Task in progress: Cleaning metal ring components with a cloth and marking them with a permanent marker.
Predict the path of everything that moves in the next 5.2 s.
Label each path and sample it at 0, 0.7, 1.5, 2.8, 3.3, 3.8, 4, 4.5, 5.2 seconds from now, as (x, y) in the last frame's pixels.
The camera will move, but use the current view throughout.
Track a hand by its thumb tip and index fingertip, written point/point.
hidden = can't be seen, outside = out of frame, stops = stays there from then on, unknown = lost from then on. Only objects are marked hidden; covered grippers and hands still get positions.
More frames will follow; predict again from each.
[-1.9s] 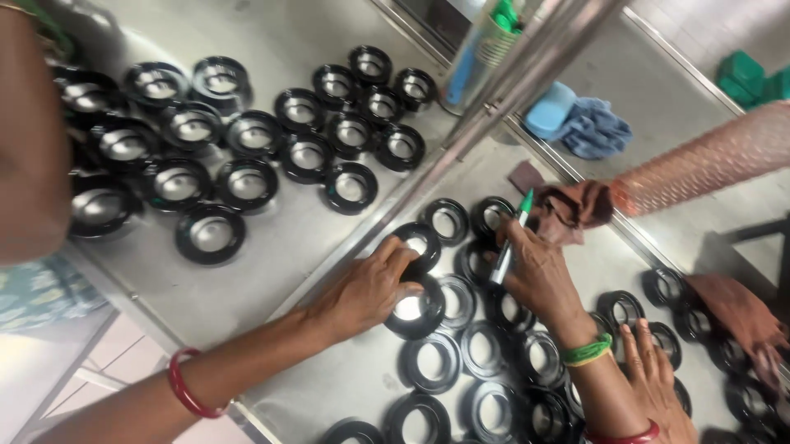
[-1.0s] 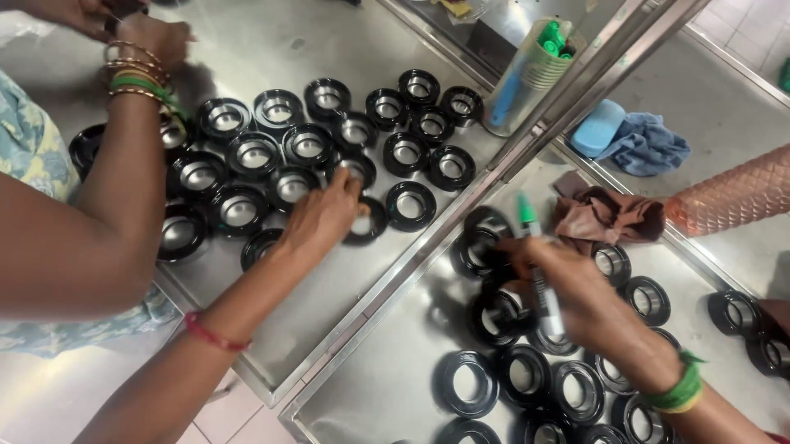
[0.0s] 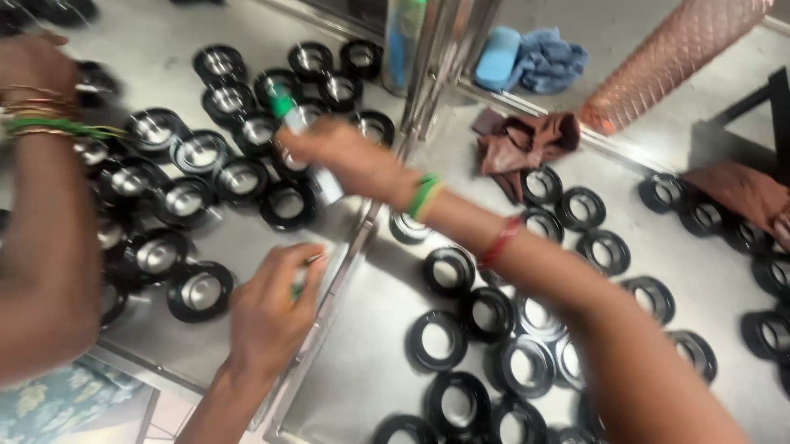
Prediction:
green paint marker: (305, 146) (516, 271) (464, 226) (502, 200) (682, 330) (636, 357) (726, 336) (761, 429) (656, 327)
green marker cap: (296, 289) hidden hidden (409, 347) (337, 308) hidden hidden hidden (494, 214)
black metal ring: (296, 150) (305, 171) (305, 171) (305, 171) hidden hidden hidden hidden hidden
black metal ring: (346, 209) (353, 181) (353, 181) (353, 181) (353, 181) hidden hidden hidden hidden
black metal ring: (411, 222) (417, 255) (254, 266) (231, 247) (231, 247) hidden hidden hidden hidden
black metal ring: (448, 271) (471, 271) (202, 313) (172, 261) (172, 261) hidden hidden hidden hidden
black metal ring: hidden (517, 261) (436, 257) hidden hidden hidden hidden hidden hidden
black metal ring: hidden (538, 192) (538, 192) (538, 192) (538, 192) (538, 192) (538, 192) (530, 195) (445, 207)
black metal ring: hidden (580, 217) (580, 217) (580, 217) (580, 217) (580, 217) (580, 217) (577, 219) (497, 213)
black metal ring: hidden hidden hidden hidden (555, 250) (555, 250) (555, 250) (502, 253) (452, 256)
left hand: (322, 264)/(316, 251) (423, 277)/(447, 262) (295, 274)/(283, 253) (416, 388)/(435, 355) (379, 307)/(377, 299) (309, 238)/(293, 224) (462, 275)/(464, 271) (587, 256)/(575, 222) (525, 243)/(506, 224)
right hand: (308, 159)/(281, 143) (496, 287)/(513, 275) (436, 252)/(452, 227) (453, 217)/(480, 210) (665, 303)/(653, 303) (602, 332)/(596, 329) (700, 312)/(689, 305) (716, 419)/(734, 403) (609, 349)/(626, 320)

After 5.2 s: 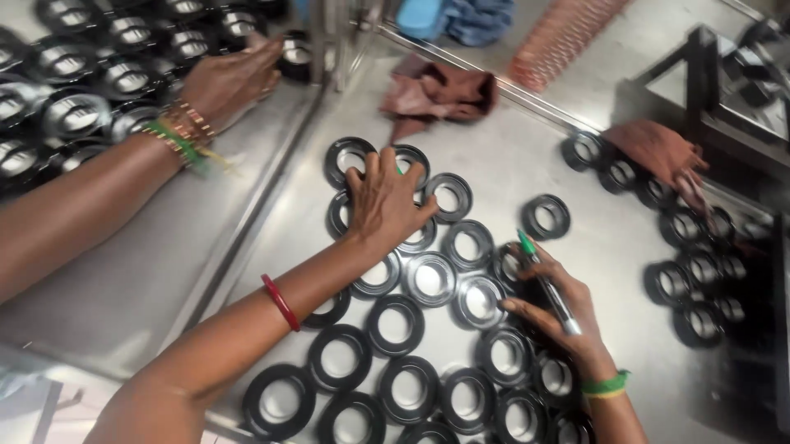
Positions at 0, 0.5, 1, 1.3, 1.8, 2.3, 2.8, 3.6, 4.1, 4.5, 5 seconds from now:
green paint marker: (549, 284) (472, 166) (326, 186) (337, 183) (303, 210) (302, 211) (358, 268) (291, 291) (418, 225) (401, 226) (384, 161)
green marker cap: (400, 170) (320, 237) (145, 200) (159, 203) (152, 205) (126, 208) (127, 204) (130, 199) hidden hidden hidden
black metal ring: (351, 163) (266, 264) (260, 269) stops
black metal ring: (405, 169) (320, 228) (316, 235) stops
black metal ring: (352, 216) (248, 323) (255, 335) stops
left hand: (432, 201)/(414, 182) (361, 251)/(349, 215) (166, 165)/(175, 168) (179, 170)/(190, 175) (164, 168)/(174, 171) (127, 169)/(145, 173) (126, 168)/(154, 166) (121, 169)/(149, 166) (108, 183)/(138, 181) (124, 179)/(147, 181) (135, 179)/(155, 184)
right hand: (505, 307)/(524, 278) (480, 148)/(442, 177) (298, 175)/(322, 194) (304, 174)/(328, 195) (263, 197)/(283, 220) (267, 203)/(291, 220) (331, 253)/(349, 270) (246, 286)/(279, 296) (392, 208)/(403, 234) (378, 210)/(392, 232) (364, 145)/(374, 165)

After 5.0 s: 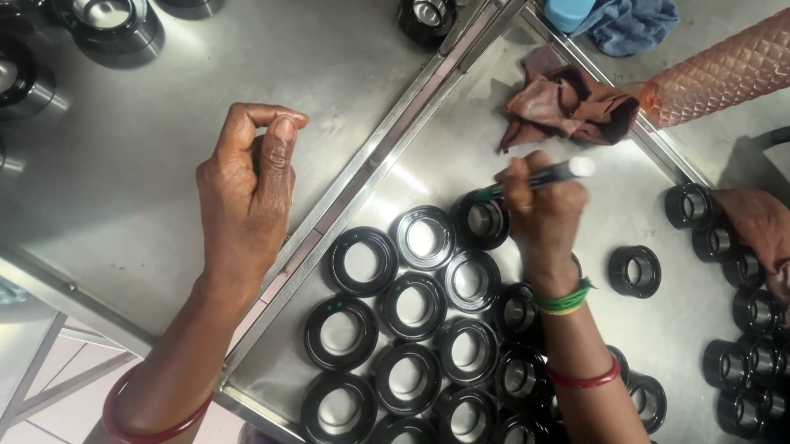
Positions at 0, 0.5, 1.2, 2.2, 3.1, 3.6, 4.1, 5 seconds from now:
green paint marker: (533, 180) (617, 177) (662, 227) (588, 297) (534, 343) (608, 387) (685, 363) (655, 394)
green marker cap: hidden hidden hidden (273, 158) (276, 146) (279, 154) (284, 157) (260, 271)
left hand: (291, 123)/(301, 132) (296, 123)/(307, 131) (300, 123)/(302, 134) (319, 115)/(310, 129) (330, 105)/(319, 117) (336, 112)/(320, 123) (332, 119)/(324, 133) (329, 248)/(318, 237)
right hand: (521, 156)/(516, 178) (607, 149)/(581, 175) (652, 201)/(618, 220) (577, 273)/(562, 297) (506, 317)/(516, 340) (598, 356)/(582, 364) (674, 330)/(631, 333) (649, 365)/(603, 366)

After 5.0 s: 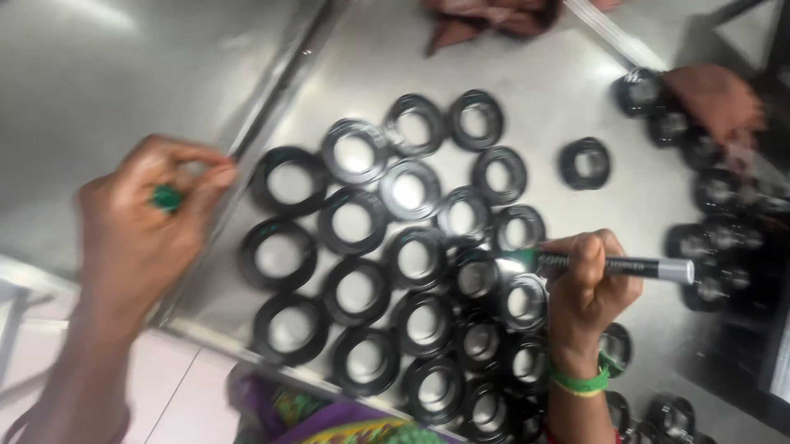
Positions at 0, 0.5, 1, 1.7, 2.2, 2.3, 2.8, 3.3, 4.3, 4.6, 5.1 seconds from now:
green paint marker: (599, 264) (422, 247) (425, 224) (351, 260) (556, 199) (511, 207) (402, 229) (412, 239) (415, 129) (383, 40) outside
green marker cap: (164, 197) (172, 252) (164, 257) hidden hidden hidden hidden hidden hidden hidden hidden
black metal ring: (289, 181) (289, 181) (289, 181) (289, 181) (289, 181) (289, 181) (289, 181) (297, 174) outside stops
black metal ring: (279, 255) (279, 255) (279, 255) (279, 255) (283, 224) (284, 224) (145, 77) outside outside outside hidden
black metal ring: (290, 329) (290, 329) (290, 329) (290, 329) (282, 310) (285, 309) (179, 171) outside stops
black metal ring: (352, 222) (352, 222) (352, 222) (352, 222) (352, 222) (352, 222) (352, 222) (352, 222) (352, 222) (287, 174) (83, 75)
black metal ring: (410, 190) (410, 190) (410, 190) (410, 190) (410, 190) (410, 190) (410, 190) (421, 191) (371, 103) (316, 11) outside
black metal ring: (357, 292) (357, 292) (357, 292) (357, 292) (357, 292) (357, 292) (357, 292) (369, 292) (380, 174) (334, 95) outside
left hand: (234, 168)/(221, 160) (239, 235)/(221, 219) (227, 241)/(211, 229) (228, 248)/(214, 231) (294, 279)/(294, 252) (288, 273)/(294, 257) (211, 158)/(175, 107) (301, 189)/(298, 153) (252, 162)/(233, 122) (293, 214)/(295, 194) (136, 131)/(120, 107)
right hand: (586, 235)/(553, 251) (385, 229)/(395, 232) (403, 207)/(421, 233) (298, 255)/(327, 262) (522, 188)/(521, 181) (476, 200)/(473, 185) (362, 267)/(405, 222) (381, 281)/(399, 231) (393, 172)/(398, 137) (347, 95)/(367, 49) outside

